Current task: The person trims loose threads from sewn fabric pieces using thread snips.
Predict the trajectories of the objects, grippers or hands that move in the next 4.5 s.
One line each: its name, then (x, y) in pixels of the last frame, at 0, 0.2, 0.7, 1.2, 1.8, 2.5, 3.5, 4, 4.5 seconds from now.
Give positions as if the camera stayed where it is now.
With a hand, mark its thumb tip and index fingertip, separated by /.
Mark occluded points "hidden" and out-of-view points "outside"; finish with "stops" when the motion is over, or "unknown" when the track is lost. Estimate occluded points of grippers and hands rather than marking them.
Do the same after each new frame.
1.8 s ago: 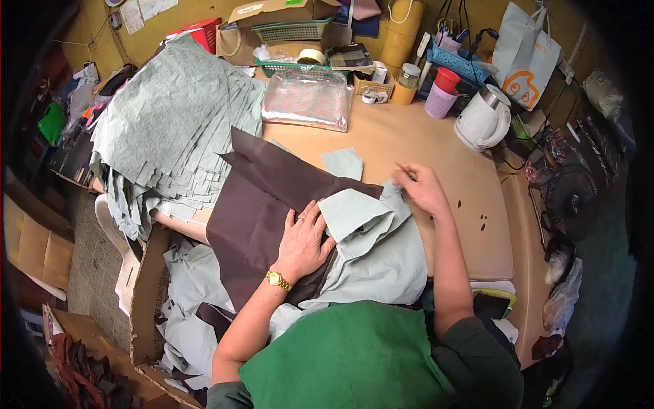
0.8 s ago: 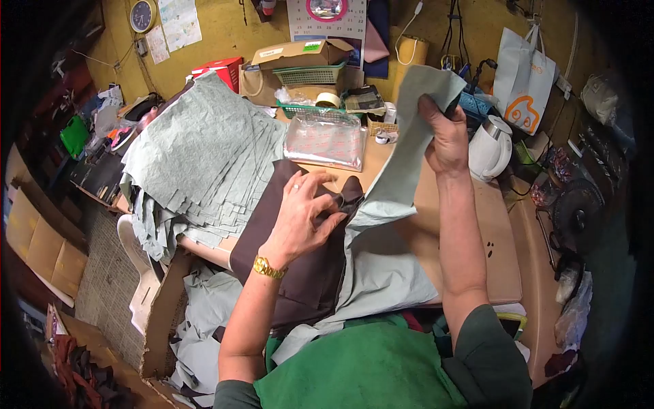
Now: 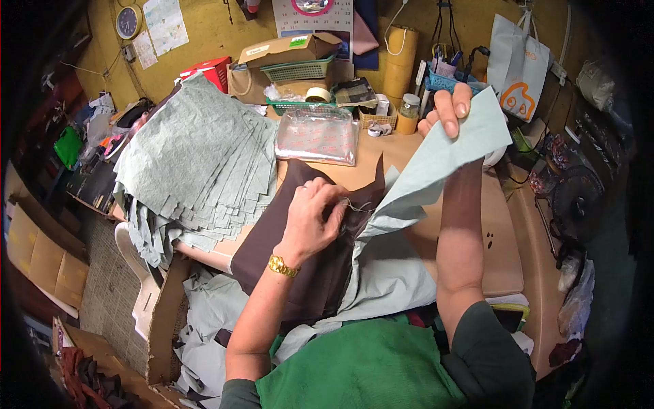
brown and pale green sewn fabric piece: (355, 237) (358, 245) (361, 245) (349, 254) (330, 253) (335, 256) (343, 253) (339, 252) (338, 262)
black thread snips: hidden hidden hidden hidden hidden (374, 153) (369, 222) (368, 231) (371, 225)
left hand: (338, 204)/(342, 195) (364, 224)/(372, 207) (362, 235)/(365, 222) (347, 260)/(355, 221) (318, 244)/(307, 224) (343, 257)/(327, 198) (352, 262)/(337, 194) (352, 255)/(342, 191) (329, 228)/(338, 222)
right hand: (482, 113)/(463, 114) (474, 113)/(456, 118) (485, 114)/(472, 119) (460, 132)/(451, 127) (399, 111)/(392, 107) (346, 157)/(346, 158) (350, 218)/(348, 218) (340, 241)/(351, 234) (348, 234)/(359, 239)

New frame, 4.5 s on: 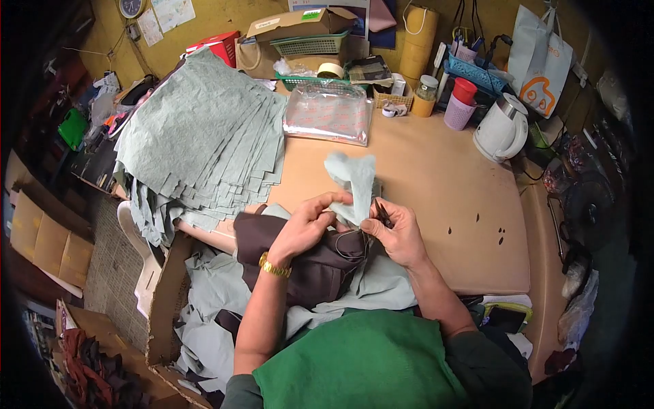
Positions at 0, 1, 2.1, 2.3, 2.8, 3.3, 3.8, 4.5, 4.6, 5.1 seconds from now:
brown and pale green sewn fabric piece: (345, 251) (357, 257) (344, 272) (339, 261) (368, 270) (353, 267) (358, 266) stops
black thread snips: (383, 214) (391, 216) (365, 208) (343, 200) (430, 241) (385, 255) (401, 244) (391, 241) (392, 241) (397, 245)
left hand: (337, 213)/(347, 207) (358, 220)/(345, 203) (347, 258)/(352, 254) (330, 243)/(337, 237) (379, 262)/(387, 243) (348, 256)/(379, 234) (363, 263)/(370, 240) (378, 272)/(360, 252) (377, 270)/(358, 254) (352, 257)/(348, 258)
right hand: (358, 222)/(369, 227) (372, 213)/(375, 228) (343, 217)/(357, 220) (332, 205)/(335, 213) (415, 237)/(415, 238) (370, 258)/(370, 248) (378, 240)/(379, 239) (375, 247)/(377, 239) (376, 249)/(377, 241) (391, 243)/(394, 239)

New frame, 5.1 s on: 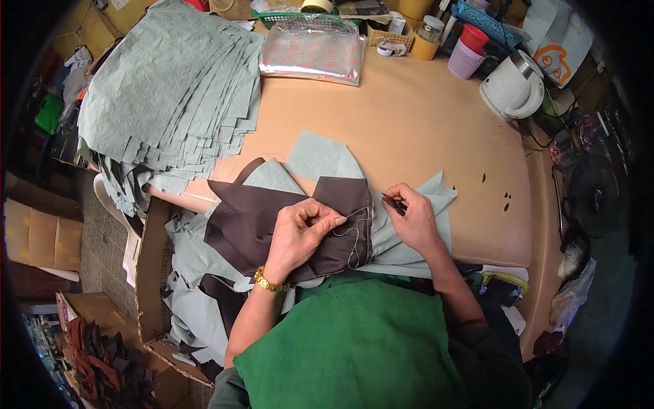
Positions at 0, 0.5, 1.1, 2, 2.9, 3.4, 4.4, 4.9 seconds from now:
brown and pale green sewn fabric piece: (349, 227) (352, 226) (351, 229) (348, 223) (351, 232) (353, 237) stops
black thread snips: (394, 204) (396, 210) (397, 202) (392, 213) (382, 220) (372, 216) (384, 224) (378, 221)
left hand: (340, 220)/(335, 221) (369, 240)/(351, 217) (345, 222)/(335, 222) (351, 220)/(337, 216) (348, 214)/(339, 214) (357, 224)/(347, 224) stops
right hand: (387, 202)/(390, 197) (380, 204)/(382, 202) (382, 204)/(388, 193) (385, 216)/(391, 202) (380, 227)/(382, 210) (376, 221)/(377, 209) (380, 231)/(385, 216) (375, 227)/(379, 214)

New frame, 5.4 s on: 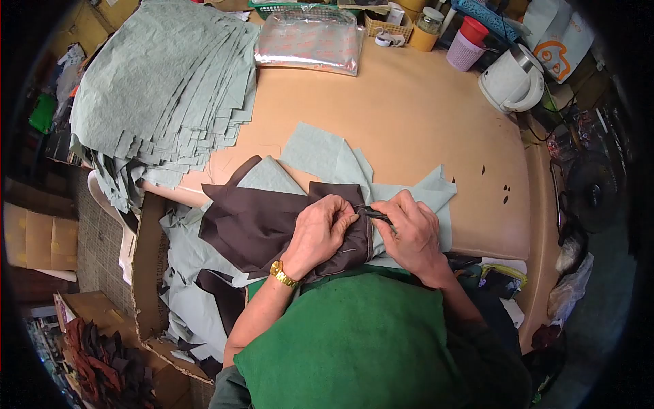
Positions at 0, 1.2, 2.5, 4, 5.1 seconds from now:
brown and pale green sewn fabric piece: (353, 233) (351, 222) (348, 228) (346, 225) (348, 220)
black thread snips: (373, 214) (396, 193) (412, 200) (384, 146) (377, 145)
left hand: (352, 215)/(345, 212) (351, 224)/(347, 208) (325, 230)/(318, 227) (336, 216)/(312, 166) (334, 254)/(349, 246)
right hand: (378, 223)/(377, 207) (377, 201)/(389, 180) (401, 205)/(408, 191) (369, 145)/(369, 141) (351, 154)/(356, 150)

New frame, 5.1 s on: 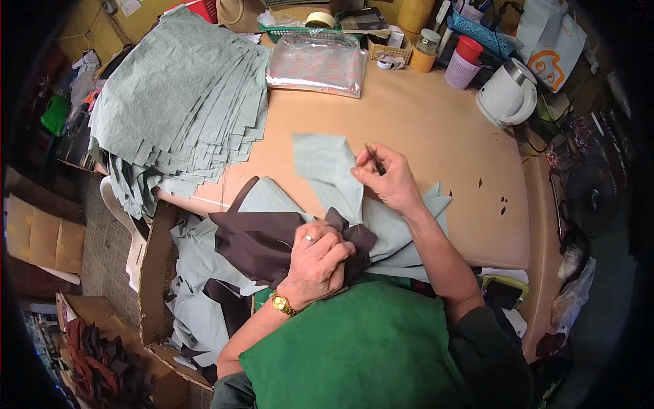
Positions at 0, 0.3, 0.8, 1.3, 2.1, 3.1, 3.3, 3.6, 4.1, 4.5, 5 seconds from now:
brown and pale green sewn fabric piece: (349, 227) (353, 232) (349, 232) (344, 232) (344, 231) (350, 234) (355, 236) (355, 240) stops
black thread snips: (376, 161) (392, 184) (379, 182) (399, 201) (381, 213) (382, 214) (386, 213) (387, 205) (371, 199) (418, 214) (390, 246)
left hand: (337, 259)/(350, 250) (355, 228)/(352, 218) (358, 233)/(346, 227) (353, 233)/(351, 199) (360, 234)/(353, 188) (373, 188)/(372, 173) (360, 193)/(351, 181) (365, 228)/(358, 222) (364, 236)/(369, 224) (371, 241)/(382, 222) (366, 237)/(372, 213)
right hand: (353, 169)/(357, 165) (371, 176)/(372, 162) (365, 172)/(362, 157) (390, 203)/(397, 193) (360, 213)/(361, 210) (365, 213)/(375, 220) (368, 212)/(379, 221) (371, 208)/(382, 214) (357, 207)/(366, 206) (402, 214)/(402, 222) (377, 246)/(380, 236)

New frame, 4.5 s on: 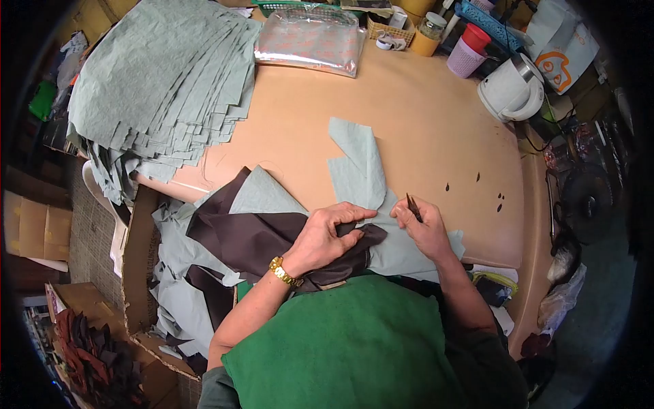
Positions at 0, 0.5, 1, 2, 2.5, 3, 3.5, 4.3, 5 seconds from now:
black thread snips: (414, 209) (382, 242) (394, 217) (376, 188) (375, 188) (370, 222) (367, 243) (400, 241) (360, 255)
left hand: (361, 235)/(374, 216) (356, 231)/(364, 205) (356, 225)/(361, 194) (356, 213)/(346, 215) (351, 212)/(339, 206) (348, 211)/(347, 206) (350, 226)/(353, 202) (358, 234)/(363, 207) (355, 232)/(362, 208)
right hand: (396, 207)/(395, 215) (368, 240)/(371, 231) (376, 218)/(379, 212) (351, 194)/(363, 198) (350, 191)/(361, 191) (353, 228)/(360, 217) (359, 237)/(360, 230) (397, 244)/(396, 221) (355, 247)/(361, 241)

